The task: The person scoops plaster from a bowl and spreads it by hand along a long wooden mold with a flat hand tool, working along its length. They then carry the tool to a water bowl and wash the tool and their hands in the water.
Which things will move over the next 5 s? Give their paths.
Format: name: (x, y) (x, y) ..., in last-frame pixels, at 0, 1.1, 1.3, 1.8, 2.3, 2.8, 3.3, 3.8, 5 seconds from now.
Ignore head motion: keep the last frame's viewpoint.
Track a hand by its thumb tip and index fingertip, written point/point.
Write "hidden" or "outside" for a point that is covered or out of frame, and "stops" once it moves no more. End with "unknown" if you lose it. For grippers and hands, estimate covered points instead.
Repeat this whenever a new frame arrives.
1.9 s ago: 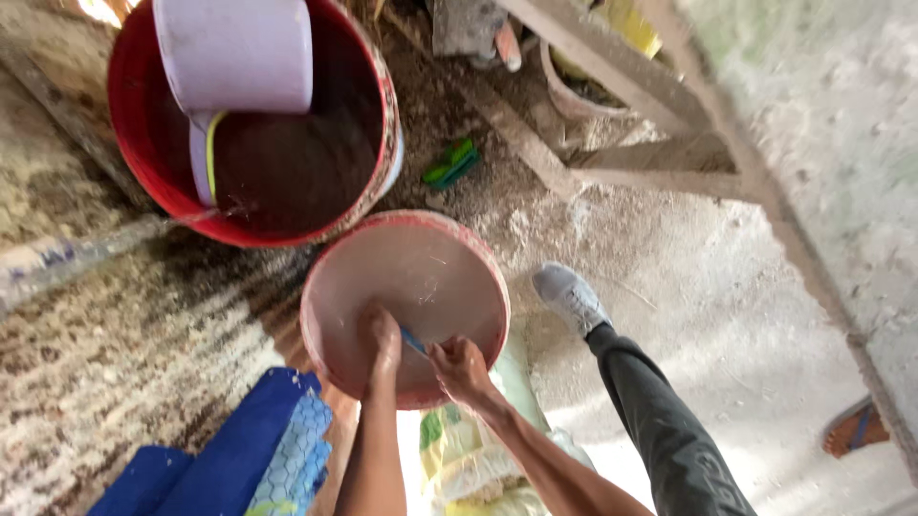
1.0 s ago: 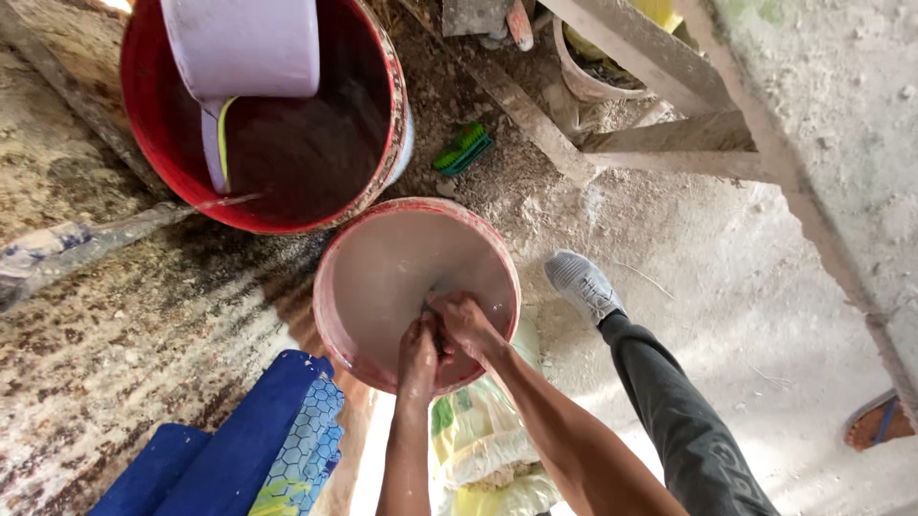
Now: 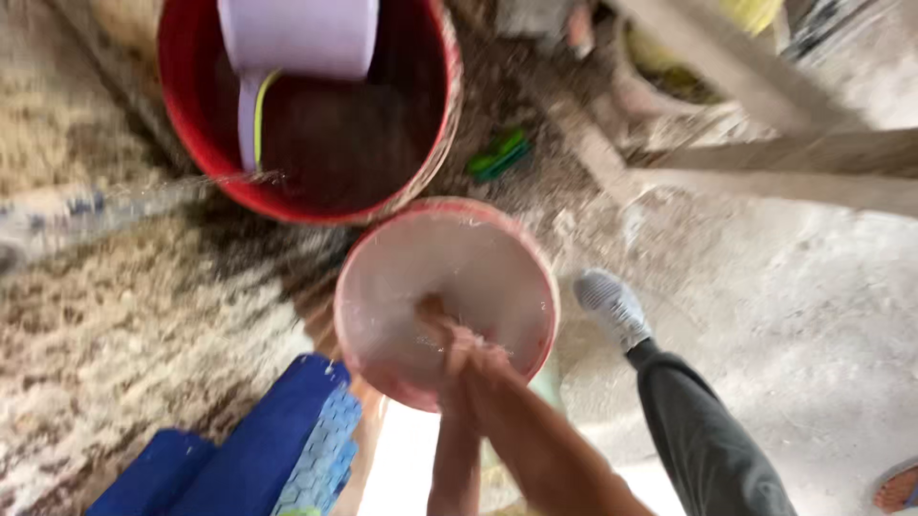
small flat blue scraper tool: hidden hidden hidden hidden (429, 306) (451, 289) (438, 286) (459, 254) hidden
left hand: (469, 324)/(478, 318) (432, 295)/(446, 289) (423, 311)/(436, 302) (419, 324)/(444, 309) (422, 297)/(435, 296) (437, 294)/(443, 292) (444, 297)/(450, 293) (472, 298)/(475, 292) (493, 306)/(484, 297)
right hand: (430, 295)/(420, 301) (415, 383)/(420, 361) (425, 330)/(421, 329) (420, 312)/(422, 305) (431, 310)/(433, 303) (438, 309)/(436, 299) (430, 300)/(447, 303) (444, 279)/(453, 276) (438, 304)/(479, 274)

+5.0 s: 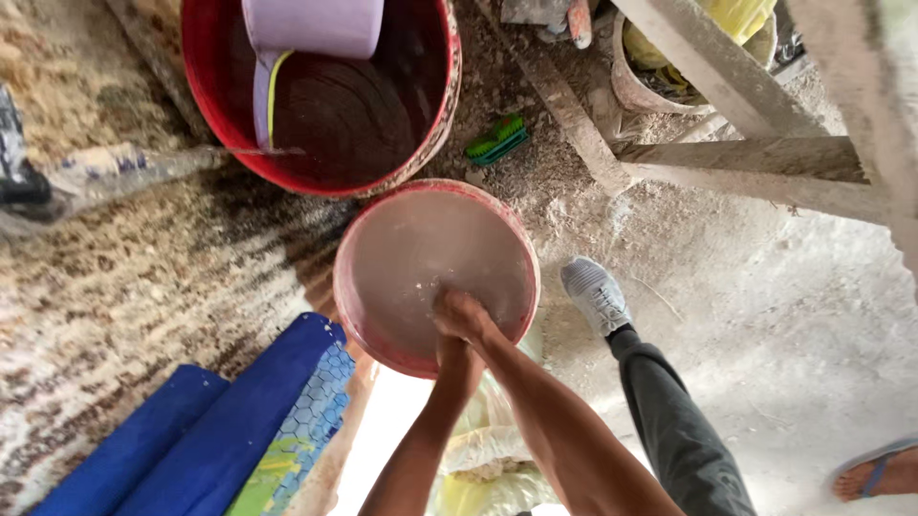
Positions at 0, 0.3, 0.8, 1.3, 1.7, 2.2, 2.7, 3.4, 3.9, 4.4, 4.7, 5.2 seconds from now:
small flat blue scraper tool: hidden hidden hidden (463, 285) (452, 290) (453, 276) (412, 275) hidden hidden hidden hidden hidden
left hand: (477, 310)/(471, 300) (477, 316)/(472, 306) (464, 299)/(461, 295) (447, 283)/(452, 286) (442, 271)/(451, 278) (478, 317)/(494, 317) (455, 271)/(455, 271) (481, 291)/(456, 277) (480, 308)/(459, 284) (463, 300)/(453, 289) (449, 292)/(469, 294) (452, 281)/(448, 291)
right hand: (426, 305)/(468, 278) (428, 305)/(465, 278) (440, 287)/(484, 260) (429, 295)/(456, 291) (430, 294)/(450, 296) (418, 262)/(424, 281) (464, 281)/(444, 311) (440, 315)/(463, 289) (428, 357)/(440, 328) (433, 273)/(452, 267) (444, 293)/(448, 303) (446, 307)/(453, 315)

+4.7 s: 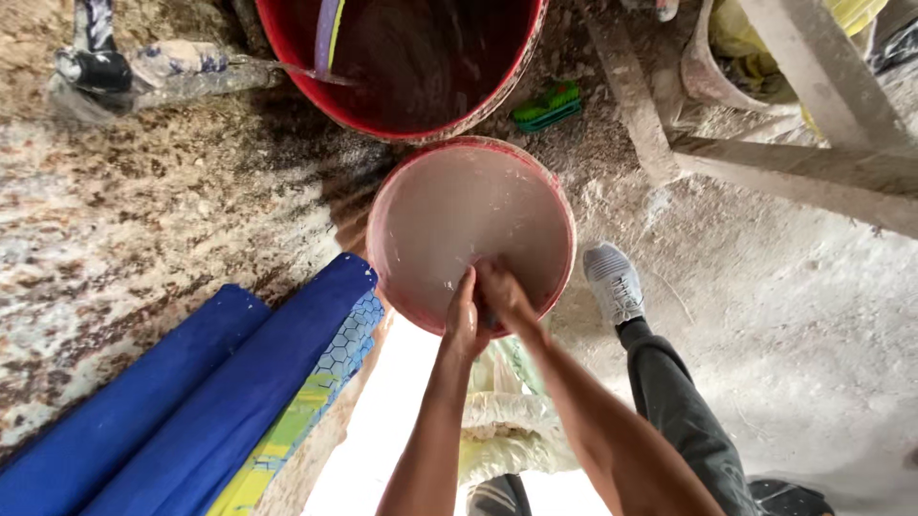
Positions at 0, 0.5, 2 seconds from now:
left hand: (475, 257)/(492, 262) (480, 247)/(472, 255) (441, 309)/(451, 300)
right hand: (470, 257)/(471, 267) (468, 271)/(472, 279) (436, 302)/(449, 274)

